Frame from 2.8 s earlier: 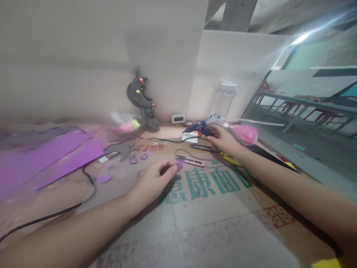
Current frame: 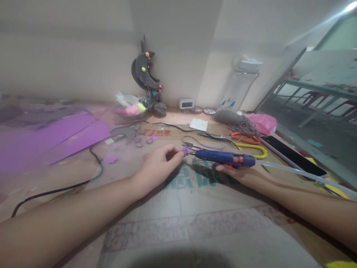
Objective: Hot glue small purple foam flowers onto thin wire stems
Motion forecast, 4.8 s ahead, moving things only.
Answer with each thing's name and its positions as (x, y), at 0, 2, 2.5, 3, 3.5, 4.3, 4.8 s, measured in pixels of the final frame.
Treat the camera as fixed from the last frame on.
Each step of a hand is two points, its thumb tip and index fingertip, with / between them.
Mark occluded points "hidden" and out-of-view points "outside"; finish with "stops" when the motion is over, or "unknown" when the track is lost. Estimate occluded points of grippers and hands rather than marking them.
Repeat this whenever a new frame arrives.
blue hot glue gun: (226, 158) (239, 132) (213, 107) (211, 114) stops
small purple foam flower: (186, 150) (185, 148) (186, 152) (185, 150) (184, 149) (186, 153) (191, 159)
small pink thread snips: (200, 149) (200, 149) (200, 149) (200, 149) (201, 149) (210, 156) (203, 181)
right hand: (212, 165)/(220, 167) (227, 139)/(225, 138) (209, 114)/(213, 118) (213, 124)/(218, 117) (198, 155)/(198, 148) (202, 161)/(211, 159) (200, 165)/(196, 165)

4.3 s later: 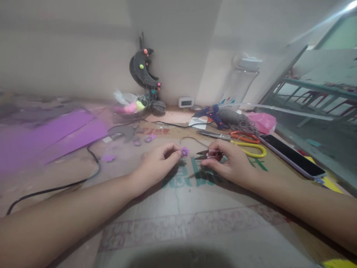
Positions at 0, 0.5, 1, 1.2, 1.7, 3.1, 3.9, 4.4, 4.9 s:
small purple foam flower: (185, 152) (190, 158) stops
small pink thread snips: (209, 155) (202, 180) (200, 181) (200, 180) (212, 155) (209, 154) (210, 159) (210, 158) (210, 156)
left hand: (182, 151)/(181, 159) (186, 157)/(186, 165) (186, 160)/(186, 167) (186, 161)/(186, 168) (187, 159)/(186, 167) (188, 160)/(185, 169) (188, 162)/(187, 170) (189, 162)/(187, 170) (188, 159)/(186, 168)
right hand: (201, 160)/(209, 158) (199, 164)/(195, 164) (196, 164)/(195, 164) (196, 165)/(195, 164) (199, 155)/(198, 154) (191, 156)/(196, 165) (190, 160)/(195, 164) (191, 158)/(194, 162) (193, 156)/(196, 166)

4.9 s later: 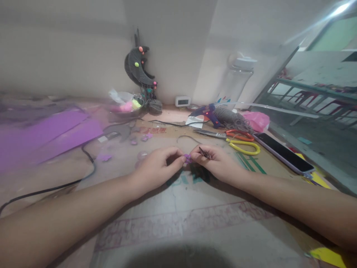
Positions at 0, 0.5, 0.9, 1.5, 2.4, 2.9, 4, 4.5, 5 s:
small purple foam flower: (187, 159) (187, 159) (187, 156) (183, 151) stops
small pink thread snips: (206, 154) (205, 157) (208, 151) (199, 148) (195, 151) (197, 148) (199, 147) (196, 151) (196, 152)
left hand: (185, 158)/(183, 166) (185, 160)/(183, 167) (186, 156)/(183, 164) (181, 151)/(177, 160) stops
right hand: (189, 154)/(193, 164) (187, 159)/(190, 163) (193, 149)/(192, 153) (200, 152)/(196, 146) (197, 154)/(193, 150) (200, 150)/(193, 146) (200, 151)/(193, 144) (196, 155)/(192, 147) (196, 155)/(193, 149)

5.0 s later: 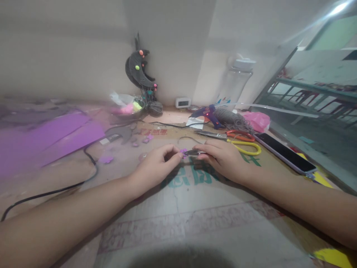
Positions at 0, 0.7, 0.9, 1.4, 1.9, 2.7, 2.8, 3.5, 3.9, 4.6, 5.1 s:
small purple foam flower: (184, 153) (184, 151) (184, 151) (184, 152) (185, 152) (178, 142) (183, 148) (184, 152) (176, 143) (176, 143) (187, 152)
small pink thread snips: (197, 153) (199, 150) (199, 151) (198, 152) (198, 151) (198, 150) (199, 151) (195, 151) (195, 142) stops
left hand: (182, 153)/(177, 164) (182, 152)/(179, 161) (182, 152)/(180, 161) (183, 153)/(181, 160) (184, 153)/(181, 162) (178, 145)/(179, 149) (180, 151)/(183, 153) (181, 153)/(180, 159) (177, 143)/(174, 152) (179, 143)/(173, 151) (187, 155)/(183, 161)
right hand: (197, 156)/(194, 150) (200, 153)/(193, 147) (199, 153)/(193, 148) (198, 155)/(193, 150) (198, 155)/(193, 150) (197, 155)/(191, 147) (197, 155)/(191, 147) (196, 154)/(191, 149) (199, 145)/(193, 137) (200, 159)/(204, 174) (191, 153)/(189, 157)

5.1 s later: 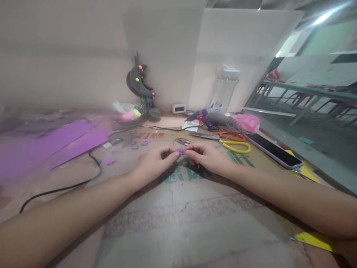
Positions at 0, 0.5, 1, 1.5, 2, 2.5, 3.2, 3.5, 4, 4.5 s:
small pink thread snips: (185, 143) (185, 143) (185, 143) (189, 146) (196, 141) (196, 148) (196, 149) (190, 153) stops
right hand: (184, 152)/(184, 156) (184, 155)/(186, 160) (190, 148)/(189, 151) (192, 148)/(187, 146) (201, 139)/(191, 144) (189, 154)/(185, 153) (198, 154)/(185, 144) (194, 155)/(186, 148) stops

